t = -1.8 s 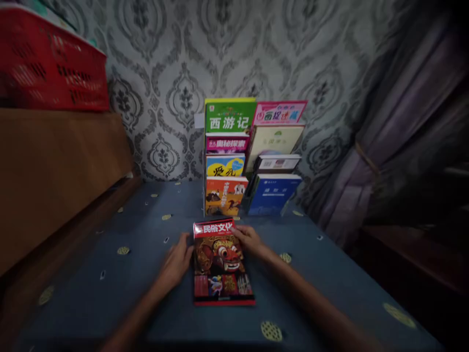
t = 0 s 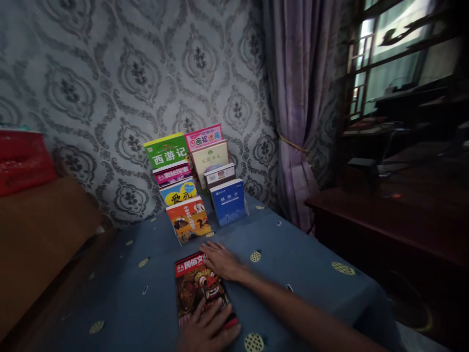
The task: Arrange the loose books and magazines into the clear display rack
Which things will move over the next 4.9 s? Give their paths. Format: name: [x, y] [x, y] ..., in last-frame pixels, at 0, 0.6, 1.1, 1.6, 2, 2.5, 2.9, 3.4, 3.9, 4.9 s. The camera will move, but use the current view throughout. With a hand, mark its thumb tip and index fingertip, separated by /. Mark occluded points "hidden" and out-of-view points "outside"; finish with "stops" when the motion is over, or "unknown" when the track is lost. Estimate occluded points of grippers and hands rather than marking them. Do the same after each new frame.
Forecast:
red folk culture book with mask cover: [202, 292] [201, 293] [200, 287] [194, 243] [192, 232] [183, 203] [188, 210] [191, 218] stops
left hand: outside/[239, 328] [187, 289]/[181, 270] [178, 270]/[182, 265] [179, 233]/[180, 231] [177, 225]/[178, 222] [171, 204]/[173, 199] [174, 209]/[176, 205] [177, 218]/[179, 216] [176, 224]/[174, 226] [176, 221]/[172, 221]
right hand: [204, 261]/[198, 250] [207, 316]/[202, 279] [206, 287]/[208, 254] [199, 231]/[198, 230] [198, 225]/[198, 225] [194, 203]/[194, 201] [198, 208]/[197, 207] [202, 216]/[202, 215] [208, 218]/[204, 217] [201, 208]/[199, 201]

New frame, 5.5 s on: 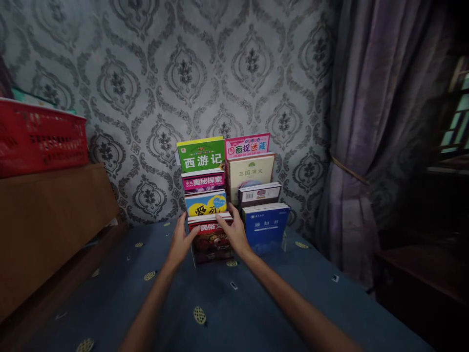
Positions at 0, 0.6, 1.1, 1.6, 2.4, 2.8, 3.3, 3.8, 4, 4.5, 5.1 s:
left hand: [197, 224]/[188, 210] [196, 225]/[187, 213] [194, 215]/[194, 215] [189, 210]/[194, 216] [183, 217]/[185, 215] [189, 204]/[192, 210] [190, 205]/[193, 208] [187, 203]/[191, 199] [187, 204]/[191, 199] [185, 224]/[189, 220] [182, 214]/[184, 211]
right hand: [218, 215]/[225, 201] [218, 214]/[226, 204] [219, 205]/[222, 204] [220, 202]/[219, 205] [228, 201]/[222, 202] [223, 195]/[220, 199] [224, 196]/[219, 199] [227, 196]/[224, 192] [227, 198]/[224, 194] [230, 222]/[227, 213] [229, 214]/[228, 203]

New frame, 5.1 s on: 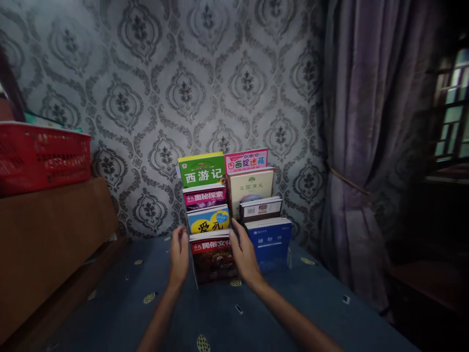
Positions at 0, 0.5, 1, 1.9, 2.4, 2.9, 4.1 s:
left hand: [184, 232]/[186, 227] [185, 201]/[185, 195] [188, 200]/[187, 193] [183, 179]/[182, 177] [187, 177]/[188, 179] [186, 179]/[189, 178] [183, 202]/[187, 190]
right hand: [232, 231]/[230, 219] [220, 199]/[221, 190] [220, 198]/[221, 190] [220, 190]/[218, 186] [229, 168]/[228, 163] [218, 166]/[220, 167] unknown

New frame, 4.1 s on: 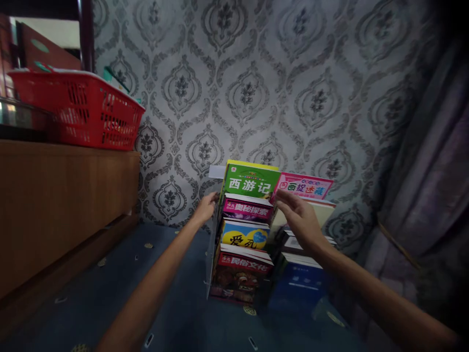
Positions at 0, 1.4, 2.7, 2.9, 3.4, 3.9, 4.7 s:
left hand: [216, 204]/[223, 192] [224, 201]/[223, 198] [219, 192]/[227, 193] [216, 193]/[225, 191] [207, 203]/[213, 197] [216, 234]/[222, 224] [221, 239]/[222, 226]

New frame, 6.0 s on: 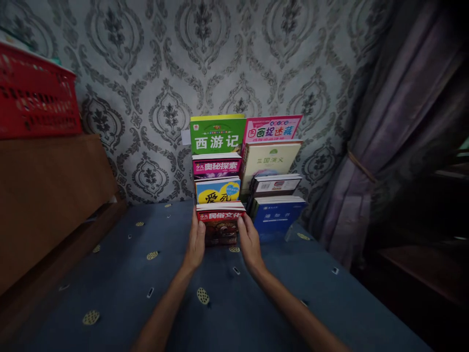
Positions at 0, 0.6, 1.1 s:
left hand: [200, 221]/[198, 205] [237, 226]/[225, 202] [264, 194]/[252, 187]
right hand: [238, 216]/[234, 207] [289, 226]/[278, 214] [313, 191]/[298, 186]

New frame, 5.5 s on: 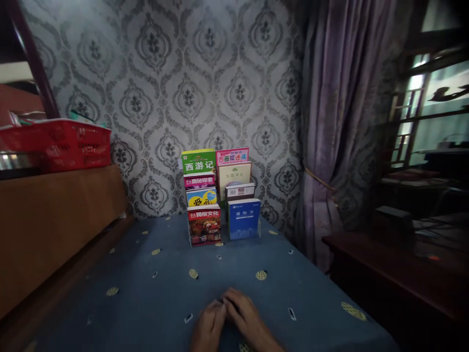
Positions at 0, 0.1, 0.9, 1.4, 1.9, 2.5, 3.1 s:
left hand: [222, 313]/[227, 309] [217, 309]/[225, 310] [195, 318]/[212, 326] [175, 326]/[194, 330] [175, 334]/[186, 341] [172, 315]/[171, 332] [164, 296]/[171, 304]
right hand: [224, 299]/[218, 298] [222, 298]/[218, 302] [217, 316]/[212, 304] [213, 319]/[207, 311] [213, 323]/[207, 314] [215, 324]/[209, 314] [210, 305]/[211, 301]

